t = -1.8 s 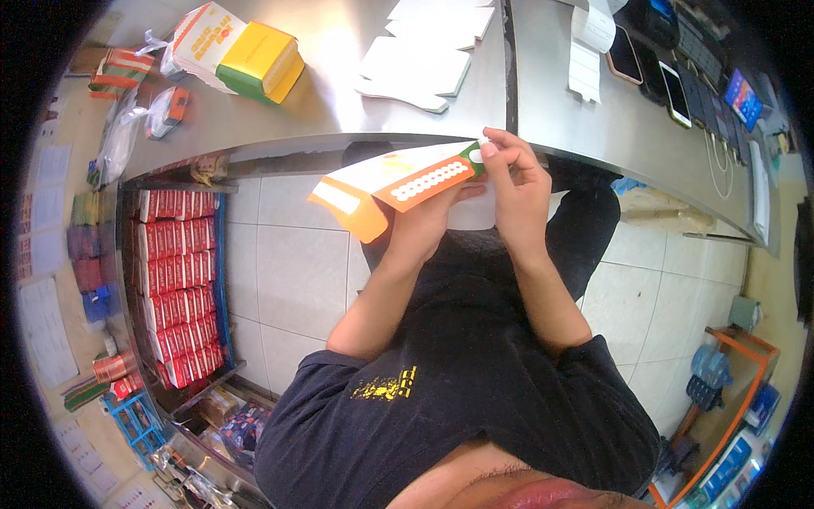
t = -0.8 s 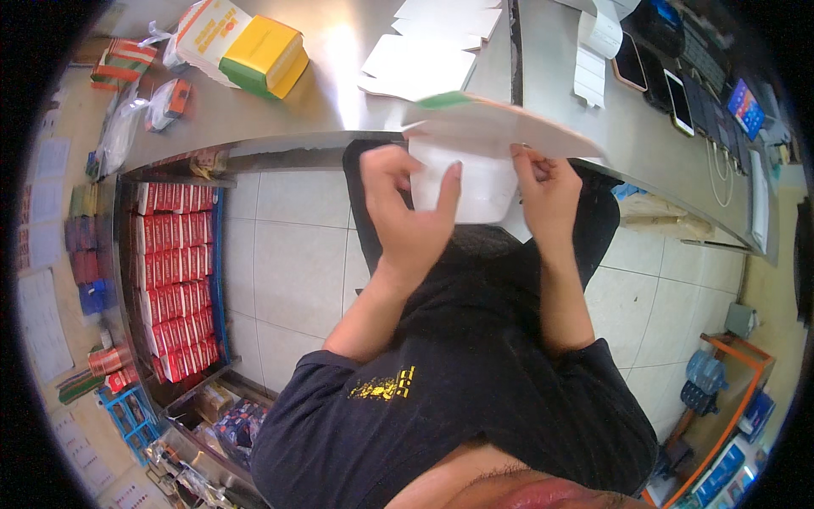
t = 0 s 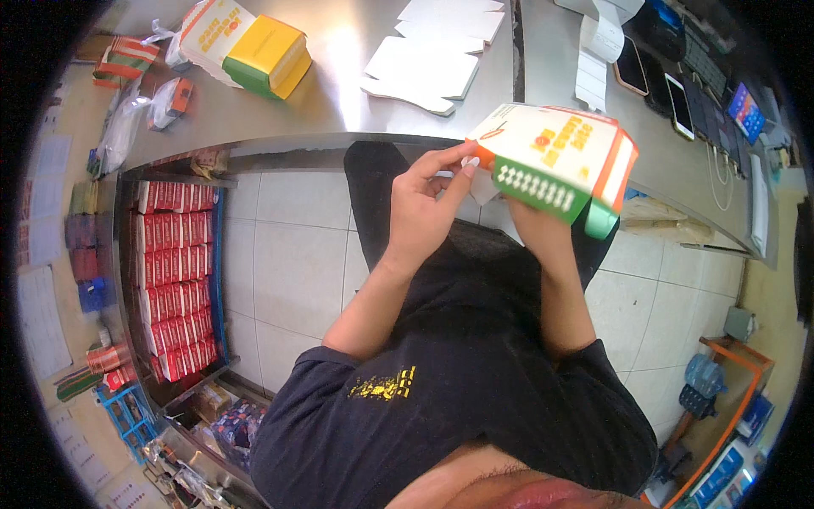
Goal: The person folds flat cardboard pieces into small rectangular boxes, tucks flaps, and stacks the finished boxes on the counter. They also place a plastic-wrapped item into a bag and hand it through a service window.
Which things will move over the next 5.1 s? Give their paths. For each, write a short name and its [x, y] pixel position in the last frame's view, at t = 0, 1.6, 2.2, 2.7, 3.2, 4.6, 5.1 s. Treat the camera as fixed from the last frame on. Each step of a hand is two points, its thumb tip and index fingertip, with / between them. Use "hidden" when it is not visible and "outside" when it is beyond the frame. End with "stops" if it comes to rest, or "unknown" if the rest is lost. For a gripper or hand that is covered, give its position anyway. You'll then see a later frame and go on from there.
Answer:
printed cardboard food box: [528, 163] [500, 180] [459, 203] [465, 198] [448, 209] [499, 196] [500, 192]
left hand: [475, 170]/[473, 144] [460, 177]/[454, 168] [457, 134]/[443, 120] [459, 156]/[463, 147] [462, 170]/[461, 158] [467, 168]/[464, 146] [467, 156]/[470, 131]
right hand: [497, 176]/[501, 160] [479, 175]/[495, 156] [481, 160]/[486, 139] [494, 159]/[495, 152] [482, 166]/[483, 160] [545, 133]/[542, 142] [477, 173]/[485, 160]

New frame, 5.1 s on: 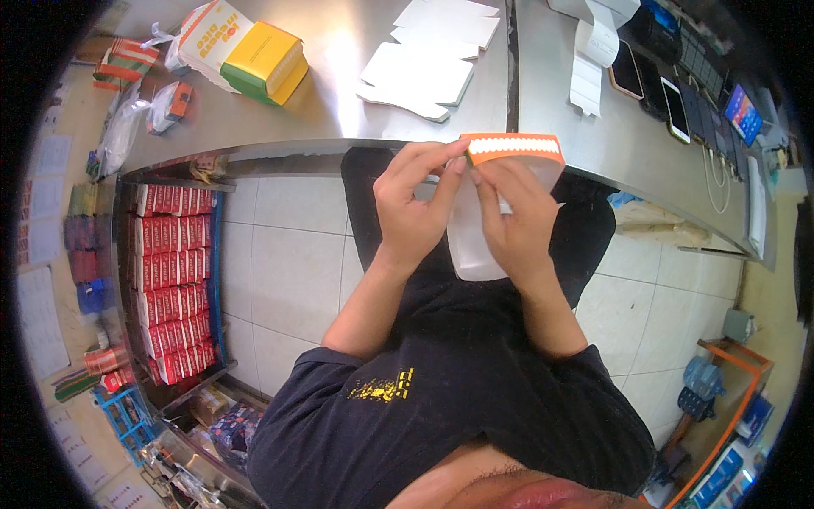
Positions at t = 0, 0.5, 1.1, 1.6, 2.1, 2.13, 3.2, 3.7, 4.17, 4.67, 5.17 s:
printed cardboard food box: [493, 197] [491, 195] [491, 197] [486, 213] [468, 237] [473, 239] [473, 230] [446, 174] [390, 153] [275, 35] [257, 54]
left hand: [461, 162]/[463, 137] [467, 169]/[463, 139] [472, 177]/[466, 142] [474, 176]/[457, 159] [441, 183]/[417, 133] [448, 187]/[428, 137] [460, 196]/[456, 217] [445, 180]/[431, 139] [376, 157]/[380, 117] [256, 26]/outside [190, 78]/[218, 71]
right hand: [471, 179]/[478, 165] [478, 168]/[474, 159] [475, 179]/[477, 161] [471, 174]/[468, 161] [513, 178]/[523, 148] [508, 180]/[511, 151] [518, 147]/[488, 160] [461, 176]/[459, 154] [418, 178]/[435, 111] [266, 80]/outside [250, 82]/[268, 15]

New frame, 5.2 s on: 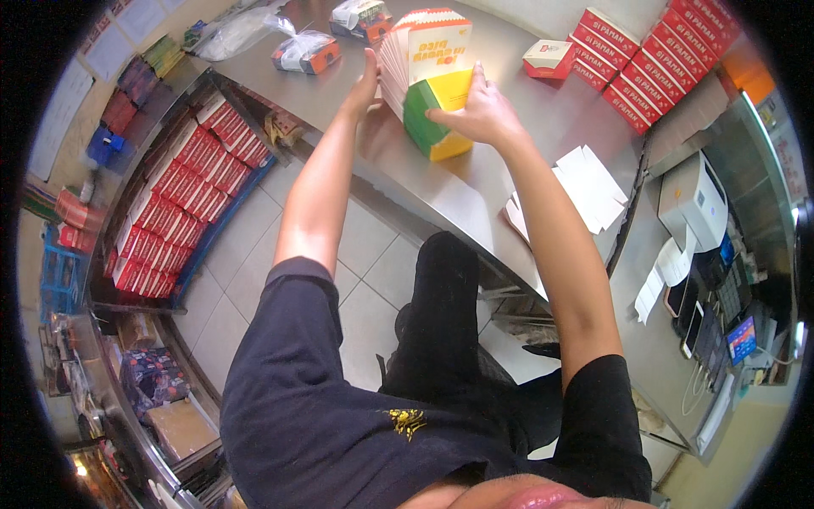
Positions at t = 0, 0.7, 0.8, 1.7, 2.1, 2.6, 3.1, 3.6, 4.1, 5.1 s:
printed cardboard food box: [441, 89] [478, 161] [476, 161] [459, 95] stops
printed cardboard food box: [579, 193] [579, 193] [579, 193] [565, 204] [577, 281] [553, 344] [559, 348] [556, 348] [550, 345] [547, 347]
stack of nested folded boxes: [417, 83] [459, 148] [458, 149] [441, 75] stops
left hand: [370, 50]/[384, 63] [523, 130]/[517, 109] [515, 129]/[510, 111] [513, 243]/[519, 224] [495, 314]/[483, 281] [576, 312]/[572, 303] [564, 325]/[564, 319] [571, 347]/[576, 333] [563, 343]/[572, 326] [567, 336]/[571, 329]
right hand: [429, 115]/[480, 66] [469, 153]/[493, 100] [482, 147]/[506, 104] [545, 280]/[558, 267] [612, 311]/[627, 296] [588, 339]/[601, 325] [593, 343]/[601, 341] [580, 353]/[582, 346] [582, 348]/[587, 344] [579, 345]/[581, 340]

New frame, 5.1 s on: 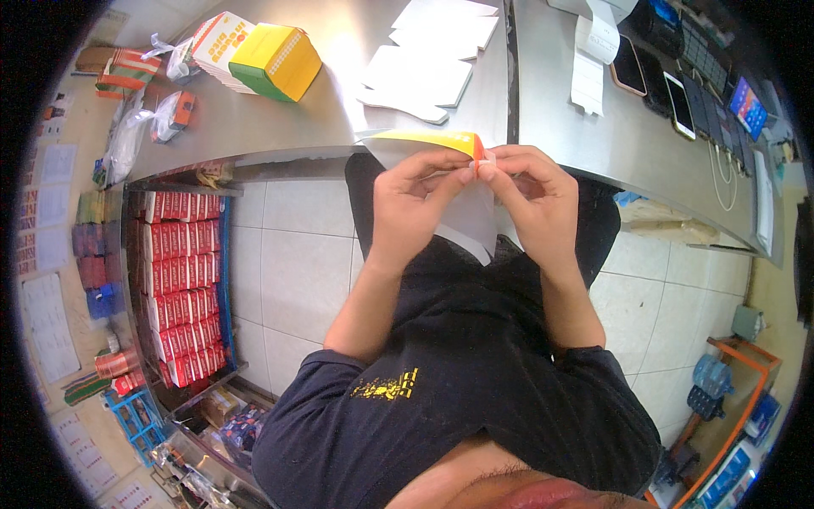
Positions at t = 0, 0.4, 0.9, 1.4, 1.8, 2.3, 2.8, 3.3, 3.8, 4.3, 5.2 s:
printed cardboard food box: [467, 197] [473, 175] [488, 195] [491, 193] [490, 191] [523, 168] [527, 109] [479, 188] [453, 188] [458, 194] [499, 174]
left hand: [463, 173]/[465, 162] [457, 154]/[446, 137] [466, 166]/[464, 138] [465, 158]/[465, 141] [475, 161]/[464, 144] [457, 168]/[438, 144] [464, 187]/[416, 147] [472, 168]/[473, 160] [481, 178]/[480, 165] [483, 193]/[482, 178] [449, 163]/[448, 143]
right hand: [481, 174]/[485, 168] [519, 149]/[525, 140] [516, 153]/[526, 134] [489, 168]/[490, 161] [484, 166]/[482, 152] [473, 182]/[482, 177] [521, 169]/[519, 153] [513, 182]/[520, 172] [507, 176]/[501, 178] [493, 189]/[504, 182] [539, 184]/[544, 195]

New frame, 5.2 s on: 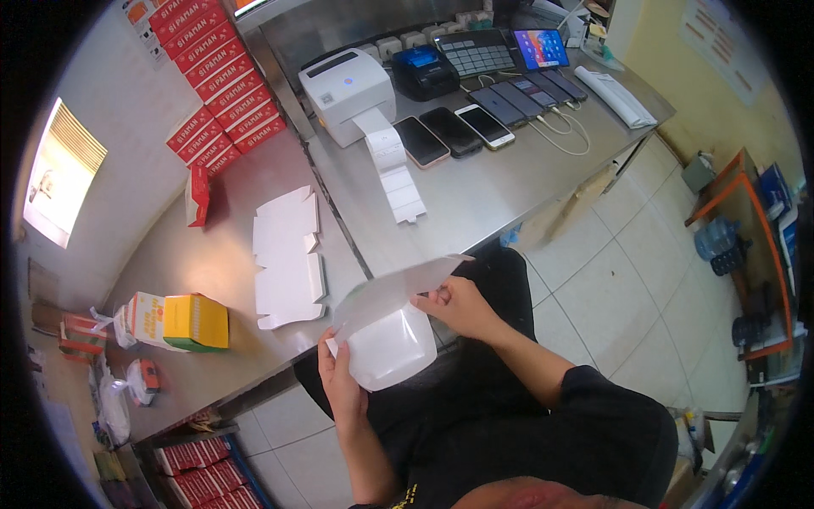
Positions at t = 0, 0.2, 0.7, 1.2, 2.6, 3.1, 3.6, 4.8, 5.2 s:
printed cardboard food box: [385, 321] [397, 322] [424, 319] [438, 311] [457, 313] [447, 313] [453, 323] [462, 331] [427, 340]
left hand: [346, 340]/[338, 325] [354, 337]/[353, 327] [387, 337]/[382, 326] [392, 332]/[386, 323] [414, 340]/[406, 329] [408, 338]/[399, 327] [410, 346]/[402, 332] [424, 341]/[416, 333] [399, 349]/[372, 333]
right hand: [417, 303]/[430, 306] [409, 309]/[410, 315] [404, 333]/[407, 318] [405, 340]/[406, 317] [441, 335]/[431, 308] [431, 331]/[418, 314] [422, 339]/[408, 334] [436, 355]/[431, 333] [453, 301]/[454, 281]

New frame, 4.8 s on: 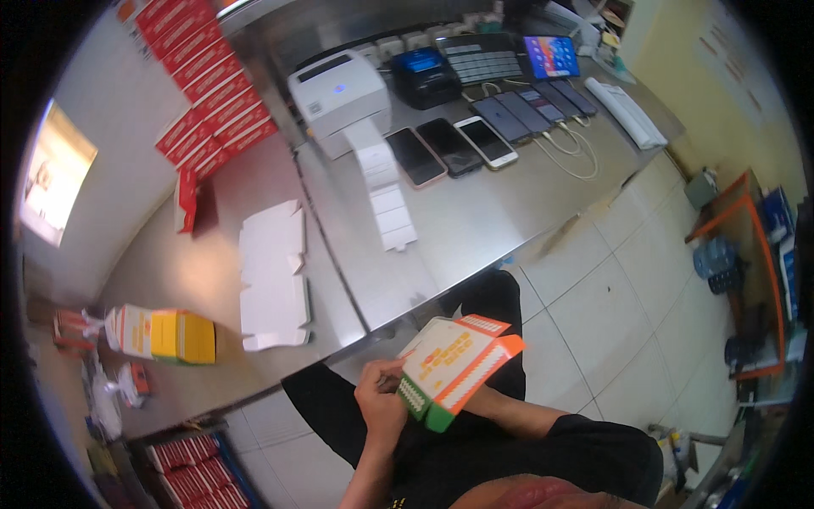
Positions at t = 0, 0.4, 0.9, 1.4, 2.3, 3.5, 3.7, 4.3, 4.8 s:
printed cardboard food box: [448, 363] [411, 373] [397, 354] [409, 382] [370, 399] [347, 405] [364, 396] [411, 387] [436, 372]
left hand: [409, 371]/[401, 362] [383, 376]/[357, 358] [386, 351]/[366, 348] [389, 353]/[385, 357] [360, 379]/[352, 369] [355, 384]/[348, 373] [362, 374]/[355, 361] [375, 372]/[371, 364] [402, 373]/[396, 361]
right hand: [420, 385]/[416, 362] [439, 341]/[441, 322] [412, 369]/[404, 341] [417, 338]/[411, 332] [365, 367]/[365, 361] [358, 383]/[359, 372] [367, 367]/[366, 359] [434, 337]/[443, 331] [421, 367]/[424, 361]

